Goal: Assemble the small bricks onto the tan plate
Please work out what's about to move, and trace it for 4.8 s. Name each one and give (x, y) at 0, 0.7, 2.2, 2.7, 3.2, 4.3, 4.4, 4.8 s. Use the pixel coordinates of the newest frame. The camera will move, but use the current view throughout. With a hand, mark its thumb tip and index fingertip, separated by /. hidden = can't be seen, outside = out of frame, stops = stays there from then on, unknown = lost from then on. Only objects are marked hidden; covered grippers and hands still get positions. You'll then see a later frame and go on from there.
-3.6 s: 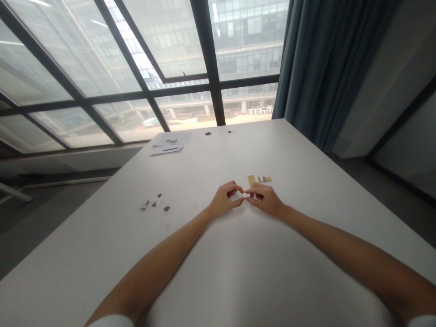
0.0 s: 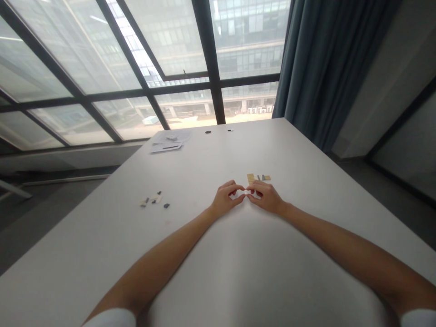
small white brick: (247, 192) (247, 191) (257, 184) stops
right hand: (249, 195)/(247, 193) (249, 194)/(247, 193) (260, 187)/(259, 189) stops

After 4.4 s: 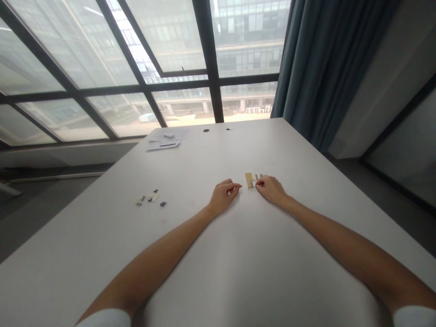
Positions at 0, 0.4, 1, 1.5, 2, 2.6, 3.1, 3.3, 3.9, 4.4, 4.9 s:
left hand: (237, 188)/(242, 188) (237, 188)/(242, 188) (236, 188)/(242, 187) (235, 186)/(239, 186) (235, 189)/(240, 189) (236, 191)/(241, 191) (237, 191)/(241, 191) (236, 190)/(240, 190) (204, 169)/(208, 168) (150, 192)/(151, 191) (151, 198)/(152, 196)
right hand: (258, 186)/(257, 188) (258, 186)/(256, 188) (260, 181)/(259, 183) (247, 198)/(247, 200) (245, 214)/(251, 216) stops

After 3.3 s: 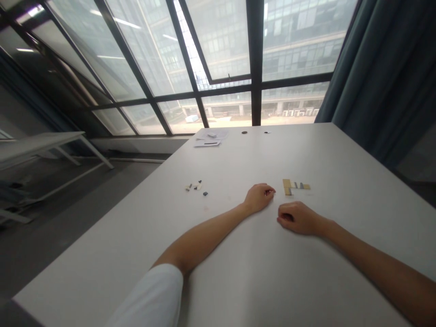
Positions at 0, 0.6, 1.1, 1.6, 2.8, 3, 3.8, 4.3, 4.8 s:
small cream flat plate: hidden hidden hidden (193, 187) (257, 203) (271, 203) (277, 200) stops
left hand: (272, 192)/(276, 194) (243, 166)/(246, 167) (196, 180)/(196, 179) (195, 185)/(195, 184) (253, 200)/(254, 199) (265, 203)/(267, 201) (274, 201)/(274, 200) (276, 203)/(274, 203) (275, 207)/(276, 198)
right hand: (281, 219)/(287, 222) (281, 218)/(289, 221) (280, 218)/(289, 221) (280, 219)/(288, 222) (278, 205)/(276, 202) (277, 206)/(277, 201) (283, 201)/(281, 200) stops

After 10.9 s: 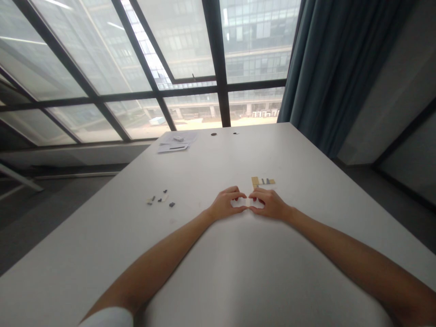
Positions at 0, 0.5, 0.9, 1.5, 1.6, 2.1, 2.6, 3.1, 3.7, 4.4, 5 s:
small cream flat plate: (247, 203) (247, 202) (248, 203) (248, 203) (248, 203) (251, 196) (257, 197) stops
left hand: (247, 208)/(247, 199) (247, 208)/(247, 199) (247, 209)/(247, 200) (247, 208)/(247, 200) (247, 208)/(247, 200) (249, 202)/(249, 193) (256, 202)/(255, 196) stops
right hand: (251, 207)/(250, 202) (251, 207)/(251, 202) (251, 207)/(250, 202) (251, 207)/(250, 202) (251, 207)/(250, 202) (254, 200)/(253, 195) (260, 201)/(259, 198) stops

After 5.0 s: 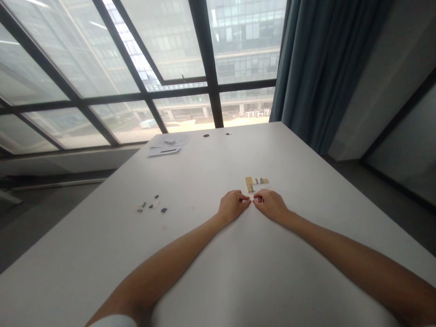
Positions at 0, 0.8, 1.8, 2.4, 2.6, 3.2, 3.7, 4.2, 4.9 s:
left hand: (249, 201)/(250, 199) (249, 200)/(249, 198) (235, 194)/(238, 191) (235, 194)/(238, 191) (235, 195)/(238, 191) (235, 196)/(239, 192) (215, 183)/(217, 179) (153, 206)/(158, 200) (156, 209)/(161, 203)
right hand: (255, 200)/(255, 200) (256, 199)/(255, 200) (268, 186)/(271, 194) (268, 188)/(270, 195) stops

